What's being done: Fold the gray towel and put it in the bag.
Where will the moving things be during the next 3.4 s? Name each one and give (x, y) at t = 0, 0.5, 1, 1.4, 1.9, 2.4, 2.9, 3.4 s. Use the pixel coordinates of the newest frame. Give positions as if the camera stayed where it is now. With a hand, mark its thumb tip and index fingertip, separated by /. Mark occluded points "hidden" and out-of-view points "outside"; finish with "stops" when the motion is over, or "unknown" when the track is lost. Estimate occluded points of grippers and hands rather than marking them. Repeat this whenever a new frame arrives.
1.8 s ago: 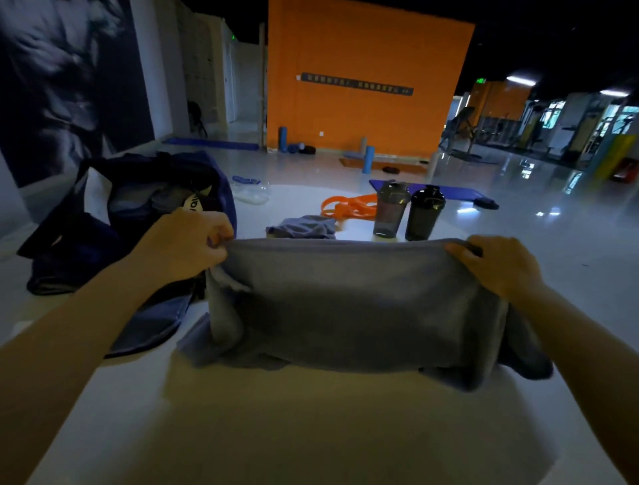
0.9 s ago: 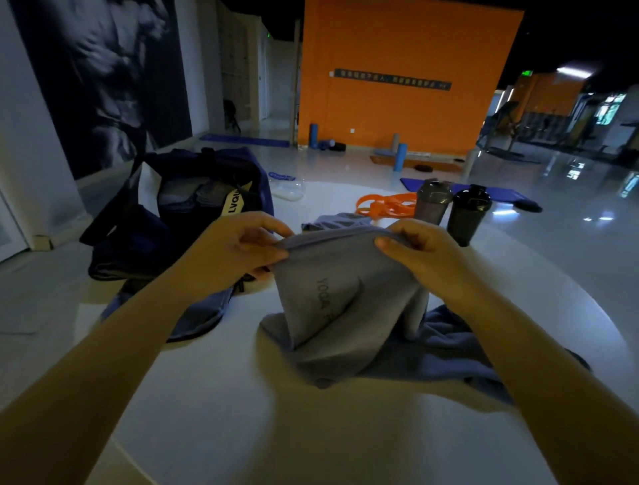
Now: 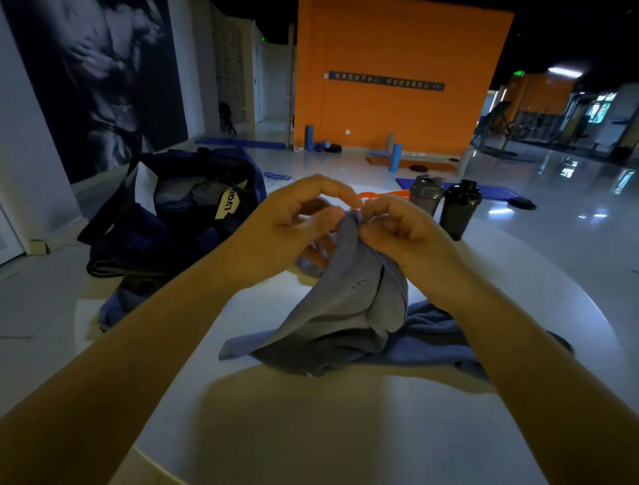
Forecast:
gray yoga towel: (359, 315) (355, 326) (381, 344) (403, 305) (399, 274) (422, 157) outside outside
left hand: (342, 209)/(361, 200) (361, 198)/(353, 198) (420, 207)/(422, 196) (316, 149)/(308, 144) (264, 119)/(246, 121) outside outside unknown
right hand: (357, 230)/(352, 221) (385, 220)/(394, 231) (410, 245)/(420, 250) (468, 316)/(480, 329) (542, 222)/(558, 214) outside outside unknown

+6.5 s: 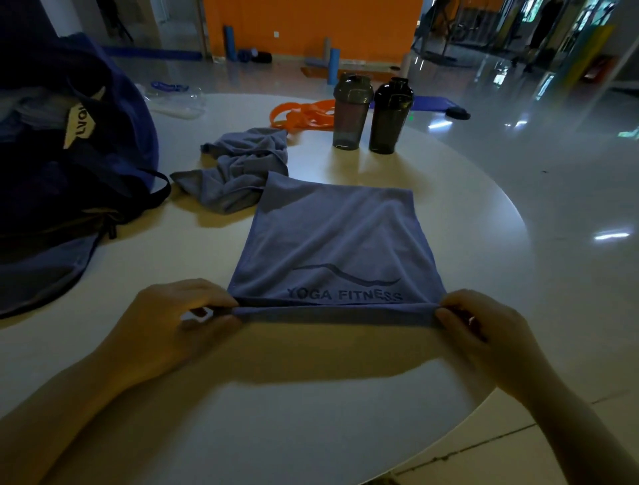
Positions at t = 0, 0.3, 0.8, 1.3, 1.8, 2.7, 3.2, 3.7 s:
gray yoga towel: (337, 255) (337, 255) (333, 253) (340, 248) (357, 131) (318, 7) (322, 120) (311, 294)
left hand: (230, 318)/(240, 308) (224, 298)/(243, 279) (225, 312)/(229, 292) unknown
right hand: (440, 315)/(435, 313) (455, 317)/(440, 310) (442, 304)/(443, 293) (460, 293)/(458, 289) (540, 46)/(541, 37) outside outside (390, 192)/(384, 187)

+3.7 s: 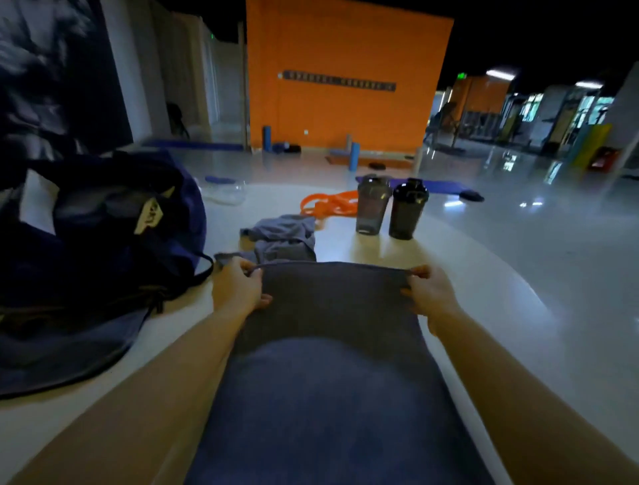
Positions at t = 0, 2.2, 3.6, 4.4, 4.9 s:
gray yoga towel: (334, 380) (349, 416) (328, 459) (258, 454) (315, 448)
left hand: (256, 269)/(255, 268) (214, 429)/(231, 381) (258, 446)/(270, 401) (211, 378)/(212, 327) (273, 430)/(283, 402)
right hand: (411, 281)/(405, 276) (506, 395)/(492, 387) (354, 446)/(353, 380) (256, 384)/(267, 368) (346, 399)/(359, 338)

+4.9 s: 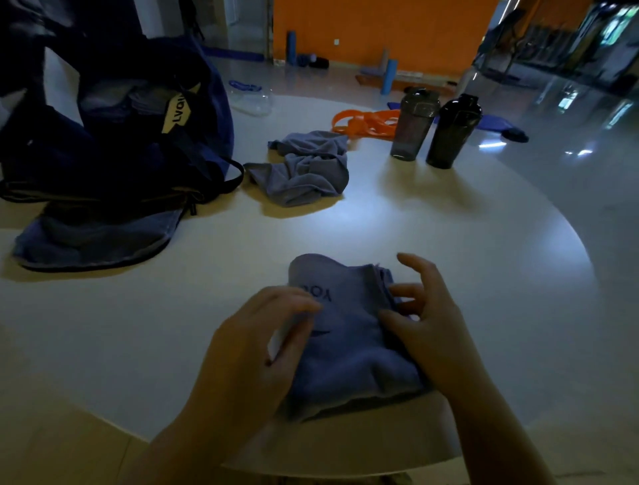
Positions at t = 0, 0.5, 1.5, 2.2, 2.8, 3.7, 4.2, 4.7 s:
gray yoga towel: (347, 338) (353, 332) (381, 364) (408, 396) (406, 397) (347, 346) (318, 326) (310, 346)
left hand: (316, 315)/(321, 296) (358, 370)/(359, 297) (362, 326)/(352, 284) (360, 398)/(358, 369) (371, 400)/(362, 336) (327, 318)/(313, 294) unknown
right hand: (377, 304)/(396, 251) (389, 351)/(394, 304) (430, 337)/(439, 339) (412, 303)/(414, 304) (410, 306)/(410, 304) (385, 264)/(380, 265) (393, 286)/(376, 291) (367, 285)/(372, 289)

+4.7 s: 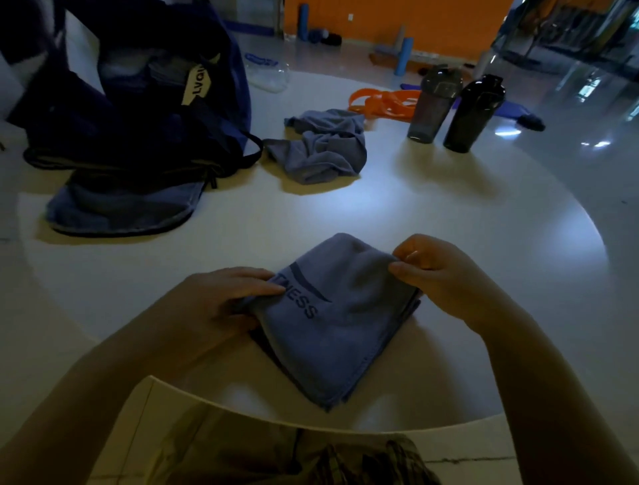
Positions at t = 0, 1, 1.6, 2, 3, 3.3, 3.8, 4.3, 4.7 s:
gray yoga towel: (334, 315) (326, 314) (331, 320) (315, 307) (355, 326) (352, 325) (231, 206) (85, 178) (79, 183)
left hand: (276, 329)/(301, 295) (286, 283)/(312, 256) (367, 295)/(361, 238) (310, 277)/(297, 252) (376, 341)/(402, 278) (366, 344)/(395, 265) (238, 233)/(195, 132) (102, 192)/(54, 134) (93, 198)/(41, 137)
right hand: (388, 261)/(393, 265) (385, 283)/(385, 276) (396, 295)/(402, 275) (327, 307)/(357, 269) (395, 306)/(408, 277) (385, 297)/(389, 267) (217, 127)/(230, 102) (176, 158)/(156, 123) (193, 159)/(183, 157)

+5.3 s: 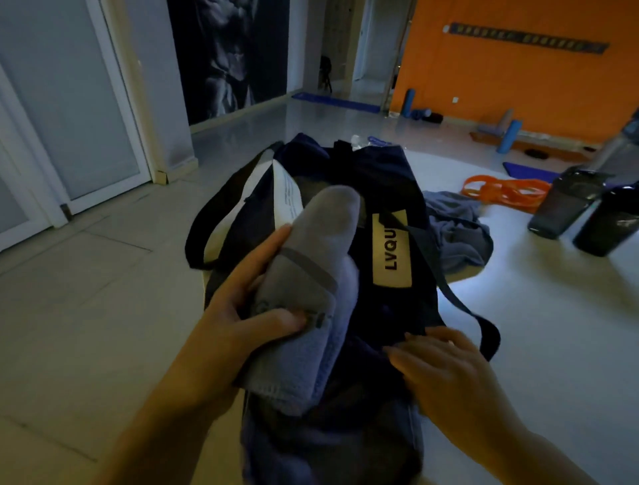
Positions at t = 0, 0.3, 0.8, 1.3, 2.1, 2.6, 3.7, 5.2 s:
gray yoga towel: (308, 298) (360, 290) (361, 284) (367, 277) (374, 249) (314, 202) (294, 189) (312, 199)
navy duffel bag: (329, 290) (339, 306) (339, 306) (339, 306) (334, 291) (322, 253) (319, 246) (324, 264)
left hand: (302, 326)/(294, 226) (369, 328)/(338, 216) (369, 329)/(332, 217) (374, 316)/(335, 215) (302, 206)/(301, 167) (284, 153)/(298, 113) (250, 164)/(269, 116) (302, 293)/(265, 236)
right hand: (400, 371)/(387, 361) (444, 389)/(430, 288) (371, 288)/(421, 194) (413, 278)/(451, 174) (371, 219)/(362, 188) (313, 165)/(319, 145) (266, 219)/(280, 185) (370, 317)/(372, 271)

